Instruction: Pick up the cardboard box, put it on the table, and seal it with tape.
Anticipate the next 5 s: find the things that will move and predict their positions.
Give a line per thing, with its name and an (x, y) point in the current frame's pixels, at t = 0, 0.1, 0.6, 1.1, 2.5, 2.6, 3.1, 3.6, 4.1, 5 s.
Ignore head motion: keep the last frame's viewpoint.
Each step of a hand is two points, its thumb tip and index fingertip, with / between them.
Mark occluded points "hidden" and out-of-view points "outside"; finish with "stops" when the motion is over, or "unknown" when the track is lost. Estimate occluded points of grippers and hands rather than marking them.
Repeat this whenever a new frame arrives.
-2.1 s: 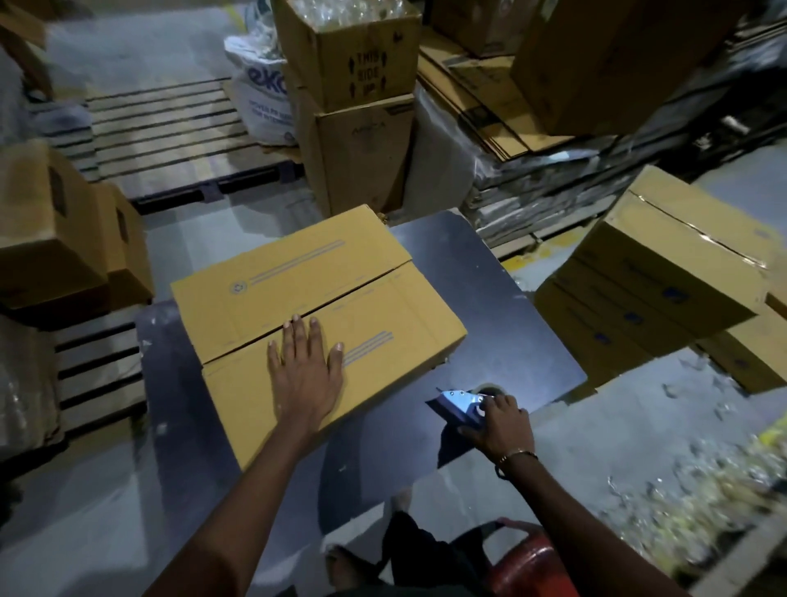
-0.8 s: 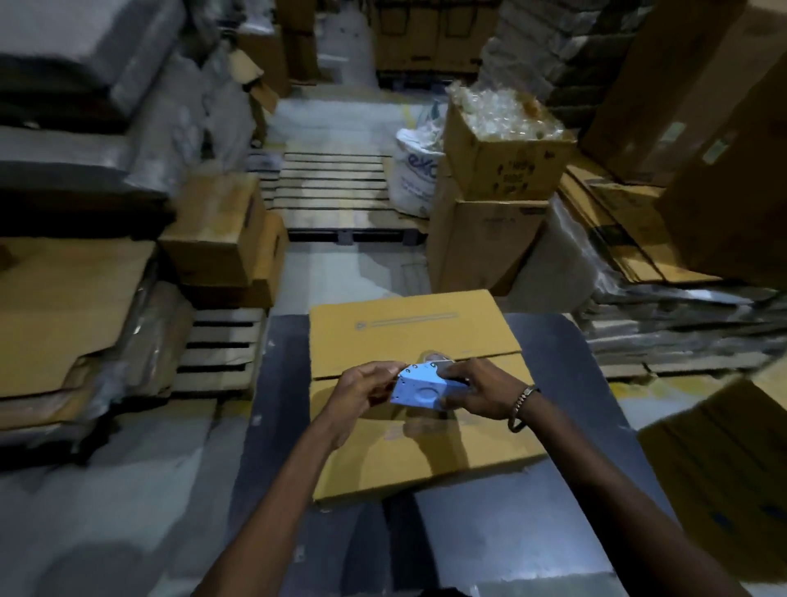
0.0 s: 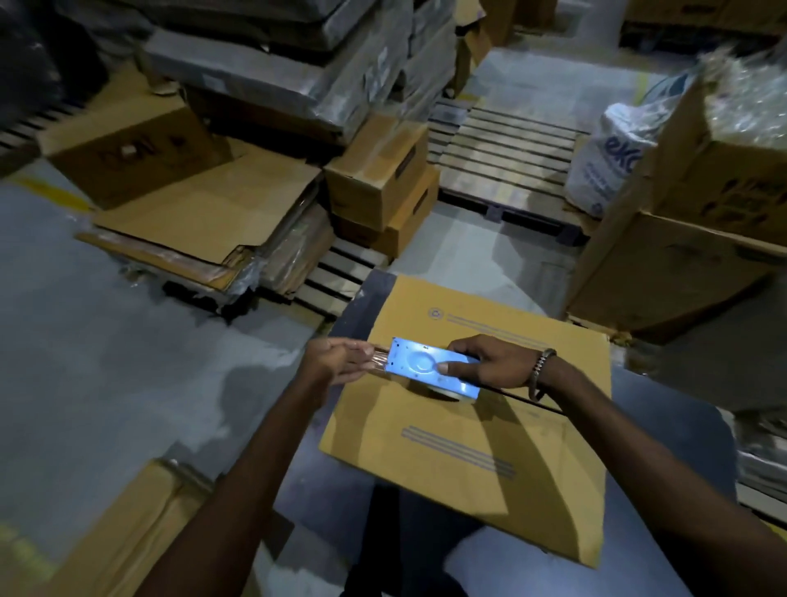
blue tape dispenser: (430, 369) (426, 362) (401, 345) (391, 342) (448, 362) (456, 365) (509, 387) (512, 390) (547, 403) (626, 435)
left hand: (368, 354)/(370, 351) (358, 348)/(367, 344) (362, 340)/(363, 337) (355, 349)/(348, 356) (368, 338)/(365, 346) (369, 338)/(366, 345) (369, 341)/(366, 346) (485, 413)/(460, 369) (490, 415)/(460, 368) (509, 422)/(468, 373)
right hand: (439, 364)/(452, 372) (432, 357)/(448, 368) (407, 333)/(427, 348) (397, 332)/(419, 346) (440, 357)/(465, 370) (447, 359)/(469, 373) (498, 379)/(528, 396) (496, 383)/(528, 395) (529, 394)/(560, 411) (607, 425)/(637, 447)

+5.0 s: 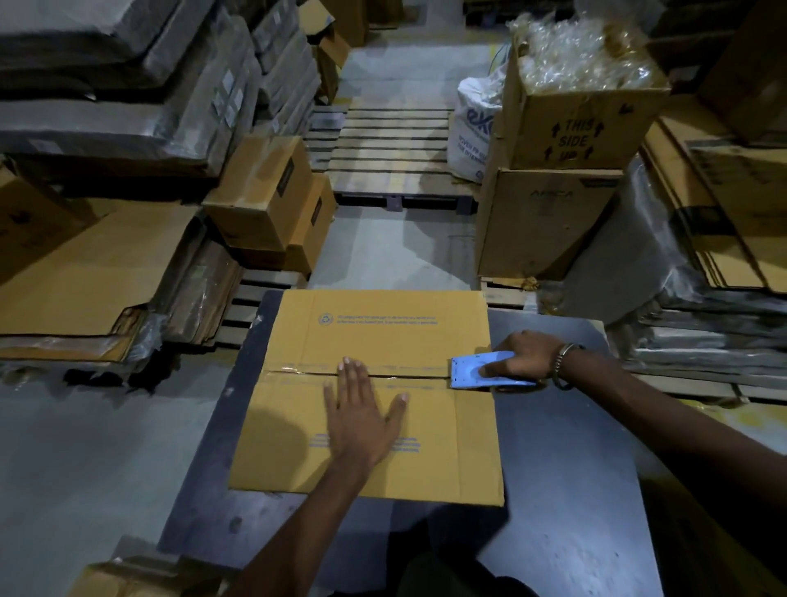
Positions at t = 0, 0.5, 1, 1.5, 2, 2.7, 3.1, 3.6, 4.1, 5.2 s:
yellow-brown cardboard box with printed flaps: (373, 384) (373, 384) (373, 384) (373, 384) (373, 384) (373, 384) (373, 384) (373, 384) (373, 384) (349, 409)
blue tape dispenser: (488, 372) (492, 372) (528, 373) (562, 381) (531, 399) (580, 446) (573, 436) (578, 455) stops
left hand: (400, 395)/(357, 363) (498, 417)/(434, 368) (498, 416)/(436, 368) (500, 415)/(437, 368) (501, 414)/(437, 368) (502, 414)/(438, 367) (480, 398)/(436, 367) (472, 404)/(446, 368) (396, 402)/(380, 366) (412, 404)/(422, 375)
right hand: (474, 369)/(509, 378) (483, 368)/(509, 378) (521, 367)/(540, 379) (557, 372)/(579, 384) (524, 387)/(541, 395) (571, 453)/(585, 469) (564, 439)/(574, 450) (495, 359)/(486, 371) (487, 362)/(496, 362) (426, 399)/(444, 409)

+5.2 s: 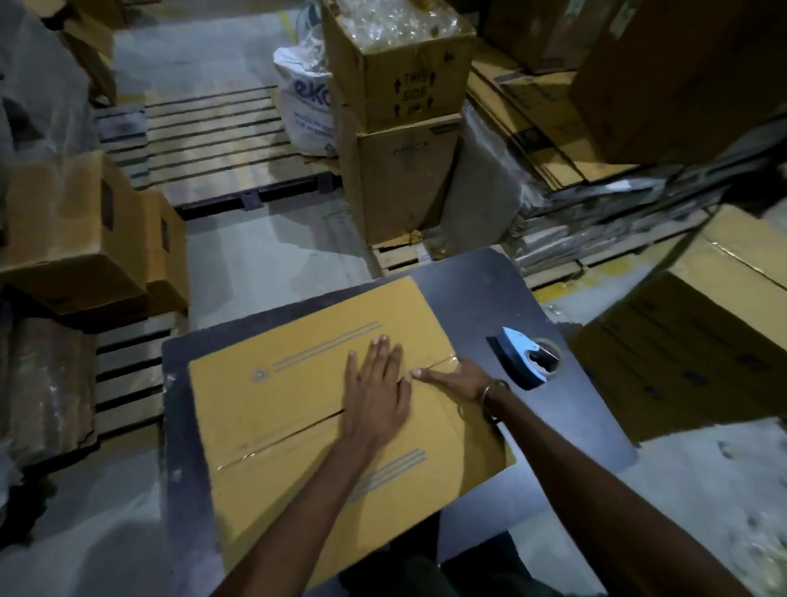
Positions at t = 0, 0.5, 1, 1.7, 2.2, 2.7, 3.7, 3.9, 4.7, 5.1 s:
blue tape dispenser: (530, 356) (528, 352) (529, 347) (491, 335) (459, 321) (448, 316) (444, 308) (455, 326) (480, 367) (512, 419)
left hand: (402, 379)/(396, 350) (449, 365)/(429, 329) (449, 354)/(432, 329) (463, 309)/(467, 312) (425, 290)/(429, 292) (406, 264)/(403, 266) (420, 271)/(409, 276) (421, 270)/(405, 274) (444, 328)/(431, 312) (441, 327)/(433, 304)
right hand: (415, 368)/(425, 371) (519, 362)/(533, 363) (524, 358)/(533, 358) (502, 338)/(505, 346) (463, 317)/(479, 340) (444, 304)/(448, 321) (440, 290)/(452, 314) (454, 309)/(461, 338) (483, 350)/(491, 373) (514, 401)/(529, 431)

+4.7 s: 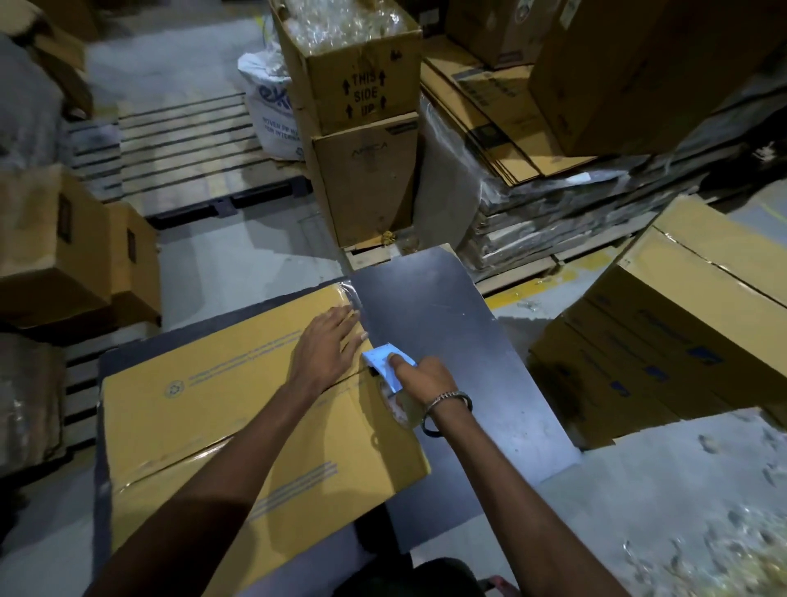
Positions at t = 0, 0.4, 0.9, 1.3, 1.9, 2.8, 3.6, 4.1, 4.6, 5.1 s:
blue tape dispenser: (391, 372) (414, 420) (429, 446) (439, 470) (462, 533) (466, 524) (493, 433) (488, 450) stops
left hand: (362, 332)/(354, 316) (360, 331)/(355, 308) (400, 390)/(374, 347) (399, 394)/(373, 348) (400, 394)/(374, 349) (403, 409)/(378, 365) (438, 484)/(394, 403) (384, 436)/(364, 399) (379, 436)/(363, 400) (348, 438)/(353, 397)
right hand: (393, 354)/(404, 378) (418, 406)/(432, 437) (433, 439)/(445, 476) (444, 465)/(457, 506) (471, 528)/(481, 566) (474, 507)/(472, 519) (475, 447)/(488, 450) (420, 491)/(427, 488) (400, 456)/(432, 440) (397, 414)/(412, 392)

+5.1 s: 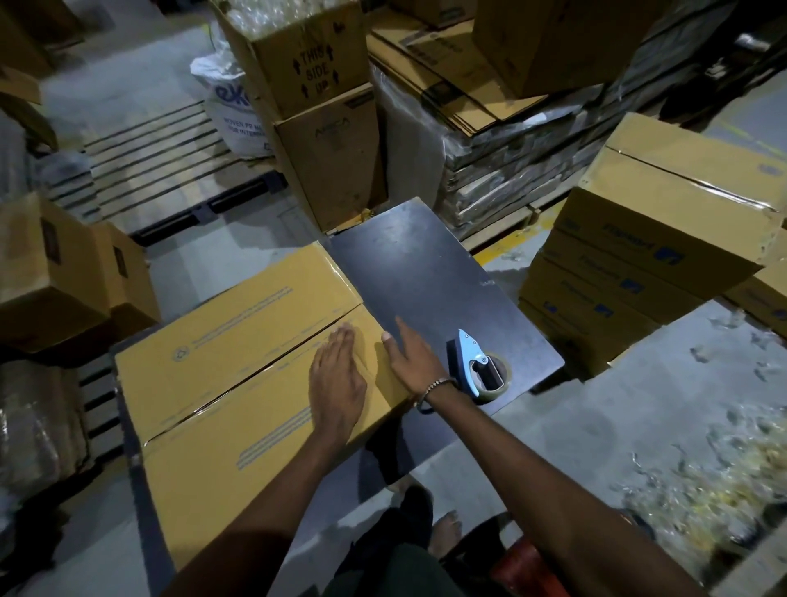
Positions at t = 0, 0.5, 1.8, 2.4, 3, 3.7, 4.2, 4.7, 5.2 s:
yellow-brown cardboard box with printed flaps: (256, 379) (256, 379) (261, 380) (265, 377) (285, 329) (291, 333) (292, 326) stops
blue tape dispenser: (481, 367) (481, 367) (481, 367) (481, 367) (481, 367) (487, 355) (378, 340) (253, 366) (179, 386)
left hand: (344, 361)/(344, 330) (319, 348)/(306, 340) (304, 327)/(277, 311) (309, 321)/(281, 306) (331, 300)/(317, 280) (360, 349)/(344, 327) (317, 321)/(339, 332) (220, 343)/(228, 338) (122, 343)/(122, 338)
right hand: (384, 333)/(397, 318) (345, 312)/(358, 293) (294, 258)/(310, 252) (332, 295)/(348, 287) (396, 255)/(400, 274) (469, 374)/(479, 379) (378, 365)/(396, 365) (238, 379)/(269, 381) (157, 390)/(164, 395)

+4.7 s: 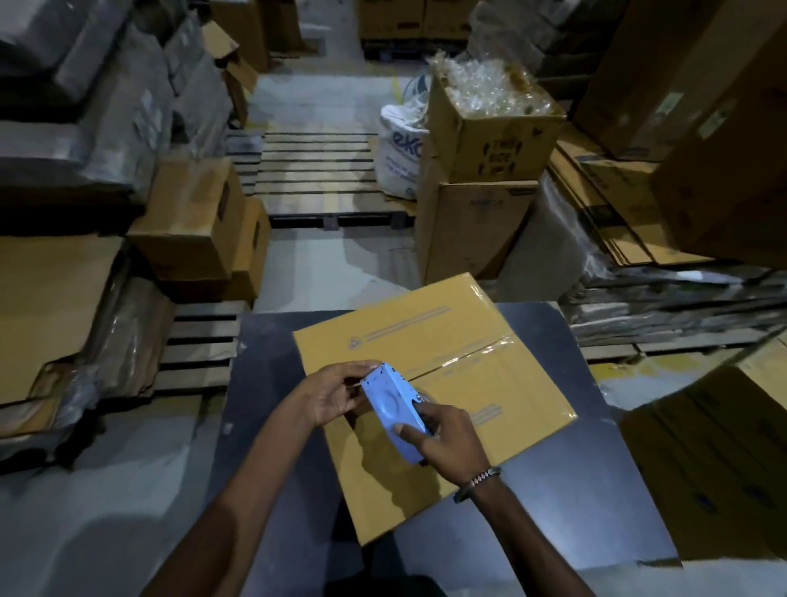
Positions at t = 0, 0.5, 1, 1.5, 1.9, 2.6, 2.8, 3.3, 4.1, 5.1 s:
blue tape dispenser: (397, 410) (316, 388) (297, 357) (298, 358) (299, 368) (322, 425) (326, 432) (350, 505) (360, 563) outside
left hand: (376, 374)/(382, 371) (288, 329)/(292, 325) (295, 330)/(298, 325) (307, 330)/(303, 329) (304, 321)/(300, 325) (332, 363)/(320, 343) (324, 362)/(320, 338) (325, 364)/(323, 337) (360, 401)/(356, 368) (392, 442)/(386, 398)
right hand: (395, 422)/(422, 439) (321, 396)/(320, 400) (286, 352)/(301, 370) (294, 349)/(306, 367) (305, 364)/(321, 381) (321, 415)/(345, 434) (327, 421)/(348, 445) (350, 491)/(381, 528) (363, 550)/(393, 576) outside

